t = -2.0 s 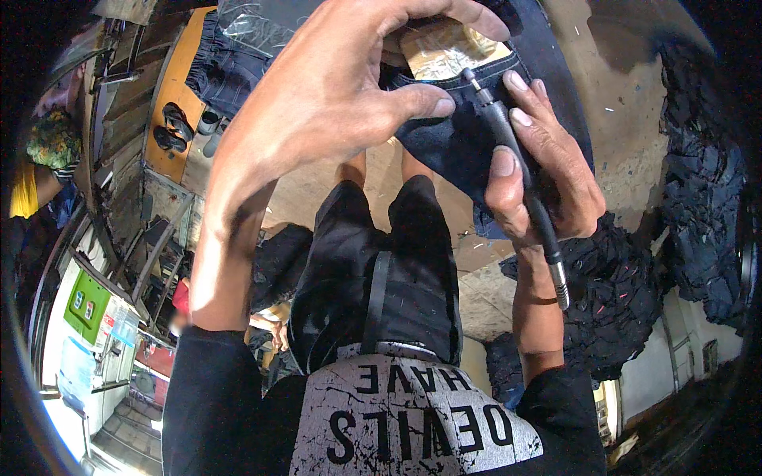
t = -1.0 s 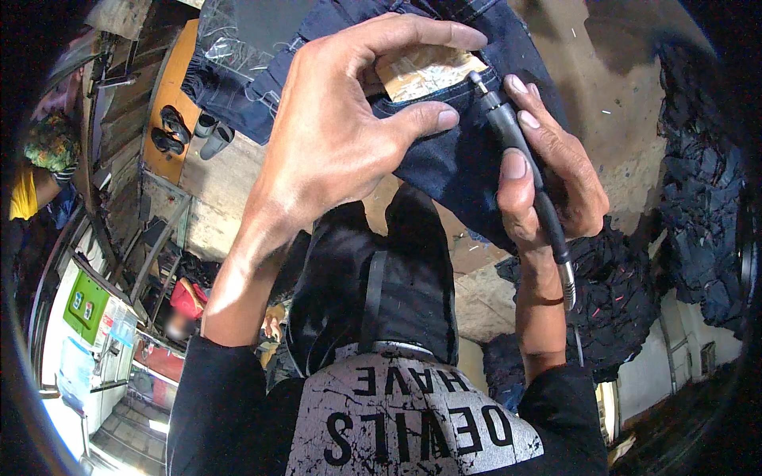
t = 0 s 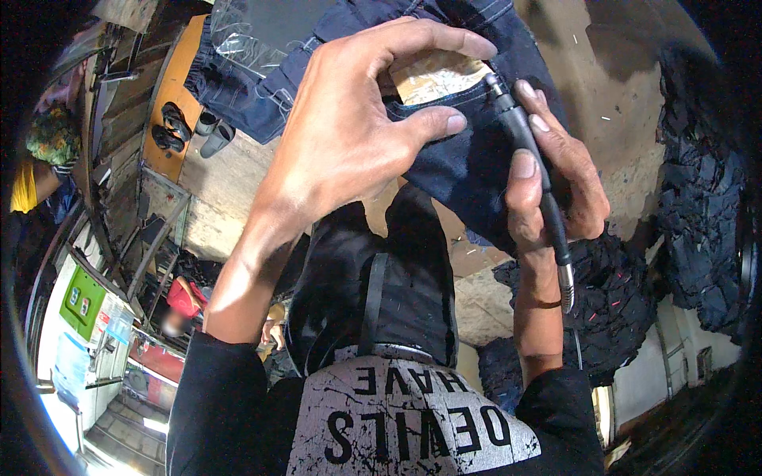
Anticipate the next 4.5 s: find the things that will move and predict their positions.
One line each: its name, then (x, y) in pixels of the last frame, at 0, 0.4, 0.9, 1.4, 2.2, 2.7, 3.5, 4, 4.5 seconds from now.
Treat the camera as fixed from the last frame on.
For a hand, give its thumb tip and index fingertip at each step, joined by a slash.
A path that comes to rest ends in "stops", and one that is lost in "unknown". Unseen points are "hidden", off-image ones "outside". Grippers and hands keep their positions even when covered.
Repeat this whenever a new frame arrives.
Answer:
black rotary grinder handpiece: (525, 145) (549, 162) (486, 160) (485, 160) (519, 145) (519, 144) (587, 207) (577, 221) (537, 133)
dark denim shorts: (470, 155) (481, 159) (455, 157) (450, 157) (467, 149) (466, 149) (441, 79) (457, 82) (367, 5)
left hand: (457, 123)/(478, 51) (447, 123)/(480, 55) (427, 123)/(479, 58) (427, 122)/(481, 54) (445, 120)/(480, 55) (443, 121)/(478, 54) unknown
right hand: (524, 145)/(534, 115) (534, 176)/(554, 137) (489, 163)/(494, 135) (486, 157)/(492, 132) (508, 150)/(526, 119) (509, 150)/(527, 121) (598, 160)/(600, 155) (583, 170)/(600, 169) (478, 92)/(518, 66)

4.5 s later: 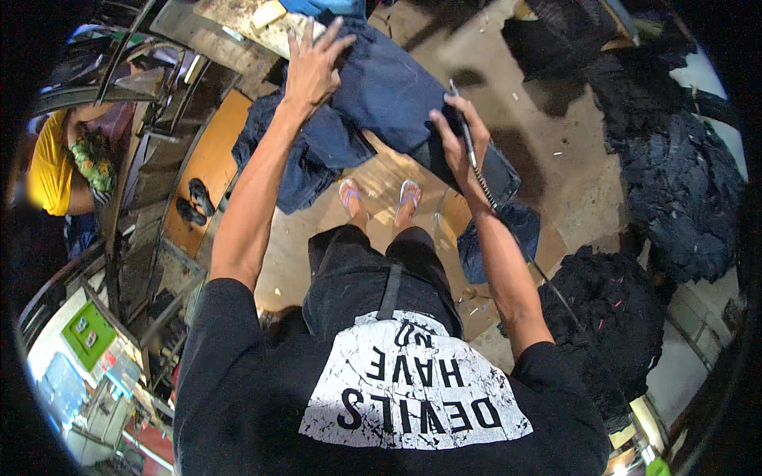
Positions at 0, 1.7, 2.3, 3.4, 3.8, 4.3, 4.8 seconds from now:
black rotary grinder handpiece: (464, 129) (452, 166) (454, 153) (476, 139) (457, 166) (448, 175) (452, 171)
dark denim shorts: (387, 89) (418, 122) (415, 119) (418, 116) (406, 114) (405, 122) (406, 124)
left hand: (331, 62)/(352, 35) (449, 84)/(446, 74) (447, 83)/(443, 70) (437, 69)/(419, 47) (405, 159)/(393, 154) stops
right hand: (435, 118)/(448, 104) (445, 160)/(438, 148) (448, 149)/(444, 134) (470, 137)/(470, 125) (450, 159)/(449, 147) (440, 170)/(435, 156) (446, 166)/(442, 152)

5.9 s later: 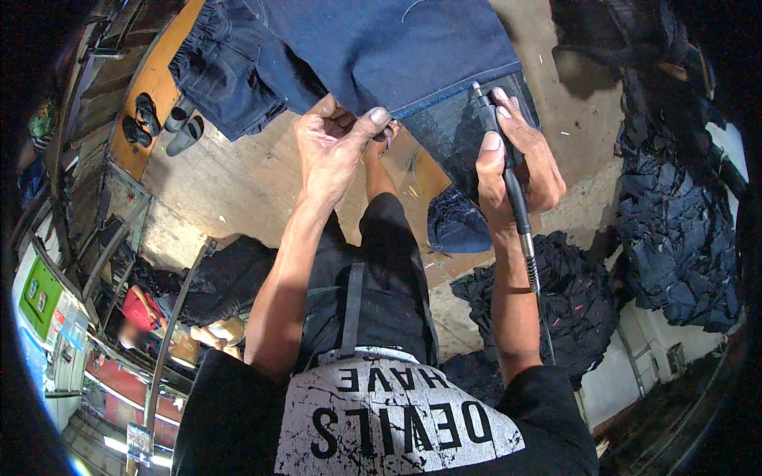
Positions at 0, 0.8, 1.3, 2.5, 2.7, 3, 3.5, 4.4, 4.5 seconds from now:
black rotary grinder handpiece: (500, 143) (474, 158) (500, 168) (628, 156) (559, 139) (482, 124) (454, 70) outside outside
dark denim shorts: (405, 48) (403, 52) (385, 23) (525, 137) (416, 29) outside outside (454, 24) (460, 23)
left hand: (382, 113)/(373, 104) (386, 112)/(378, 101) (371, 125)/(357, 99) (502, 66)/(481, 59) outside unknown
right hand: (492, 132)/(501, 112) (466, 149)/(468, 123) (506, 157)/(509, 123) (620, 131)/(634, 130) (532, 93)/(557, 77) (438, 77)/(481, 58) (401, 11)/(466, 4) outside outside

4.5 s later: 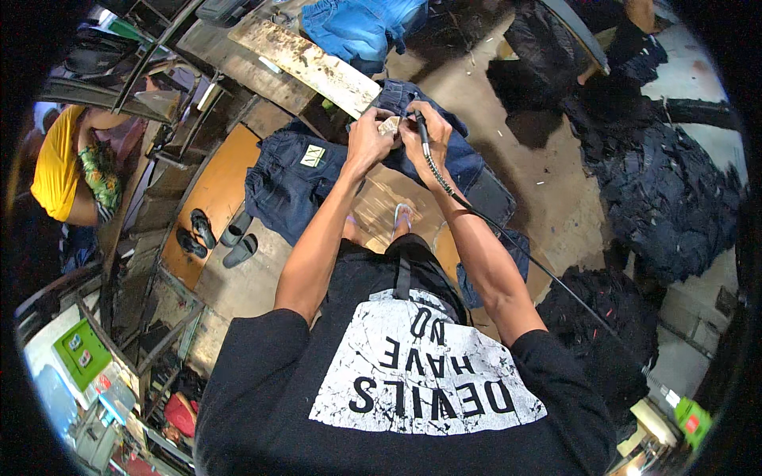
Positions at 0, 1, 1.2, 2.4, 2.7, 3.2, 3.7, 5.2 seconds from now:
black rotary grinder handpiece: (421, 129) (435, 156) (418, 169) (412, 170) (413, 170) (421, 154) (416, 155) (423, 147)
small pale wooden block: (388, 125) (391, 141) (390, 140) stops
dark denim shorts: (441, 140) (420, 140) (427, 137) (426, 136) (425, 137) (419, 132) stops
left hand: (396, 133)/(385, 114) (393, 140)/(396, 129) (392, 137)/(398, 128) (390, 138)/(398, 130) (391, 139)/(399, 130) (392, 130)/(389, 125) (394, 150)/(398, 127) (400, 151)/(395, 129)
right hand: (408, 121)/(412, 109) (436, 157)/(435, 144) (415, 166)/(412, 155) (414, 168)/(406, 158) (414, 169)/(406, 159) (421, 153)/(417, 142) (419, 154)/(414, 144) (426, 146)/(420, 137)

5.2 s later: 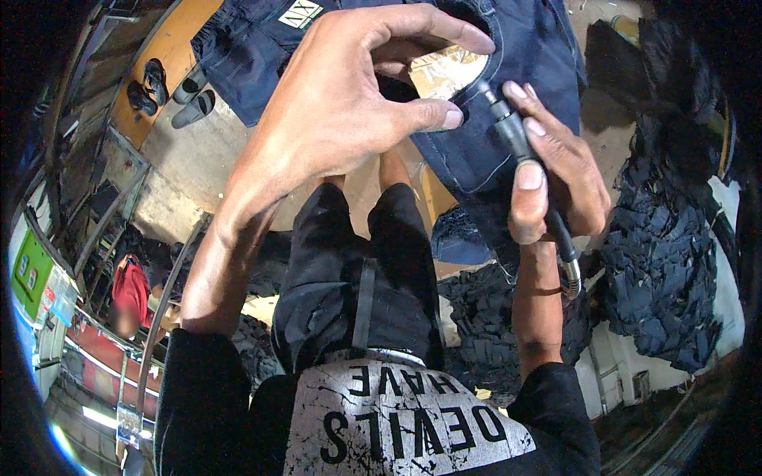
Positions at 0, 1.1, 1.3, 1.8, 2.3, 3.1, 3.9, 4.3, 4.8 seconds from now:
black rotary grinder handpiece: (524, 152) (507, 155) (507, 155) (528, 140) (525, 134) (517, 163) (492, 157) (537, 157) (574, 211)
dark denim shorts: (506, 83) (512, 87) (511, 87) (495, 110) (490, 116) (511, 81) (508, 81) (491, 111) (503, 86)
left hand: (463, 121)/(478, 53) (450, 120)/(473, 55) (453, 119)/(481, 51) (463, 124)/(482, 50) (448, 120)/(482, 49) (439, 119)/(481, 52) (445, 135)/(496, 48) (477, 131)/(533, 52) unknown
right hand: (532, 157)/(532, 118) (517, 156)/(511, 118) (510, 159)/(510, 121) (532, 136)/(535, 104) (522, 130)/(524, 102) (522, 172)/(523, 131) (498, 158)/(500, 122) (556, 184)/(560, 128) (583, 183)/(588, 174)

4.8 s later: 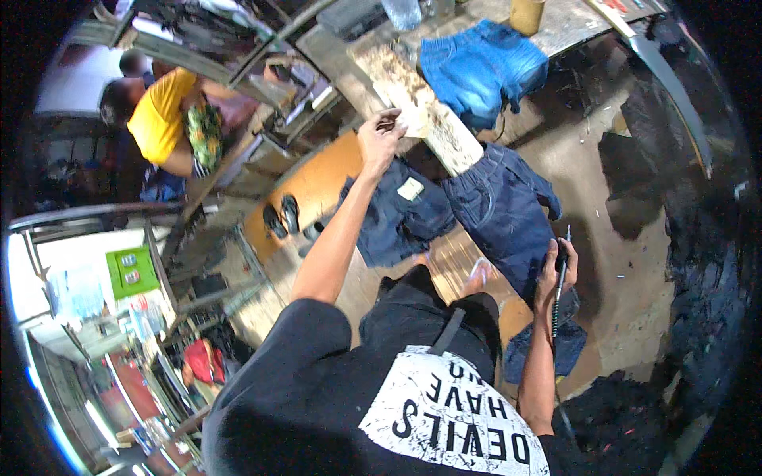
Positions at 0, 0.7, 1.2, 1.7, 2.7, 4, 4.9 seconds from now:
black rotary grinder handpiece: (562, 264) (552, 297) (547, 269) (534, 268) (518, 279) (539, 261) (526, 269)
small pale wooden block: (413, 121) (408, 93) hidden hidden hidden hidden hidden
dark denim shorts: (506, 214) (515, 218) (484, 192) (496, 215) (502, 228) stops
left hand: (405, 129)/(399, 114) (508, 245)/(514, 210) (492, 226)/(447, 210) (504, 249)/(482, 228) (494, 257)/(476, 251) (484, 252)/(472, 251) (484, 251)/(473, 250)
right hand: (558, 245)/(563, 241) (537, 279)/(553, 271) (540, 256)/(537, 247) (528, 259)/(530, 249) (514, 274)/(513, 263) (535, 258)/(536, 249) (523, 266)/(523, 254)

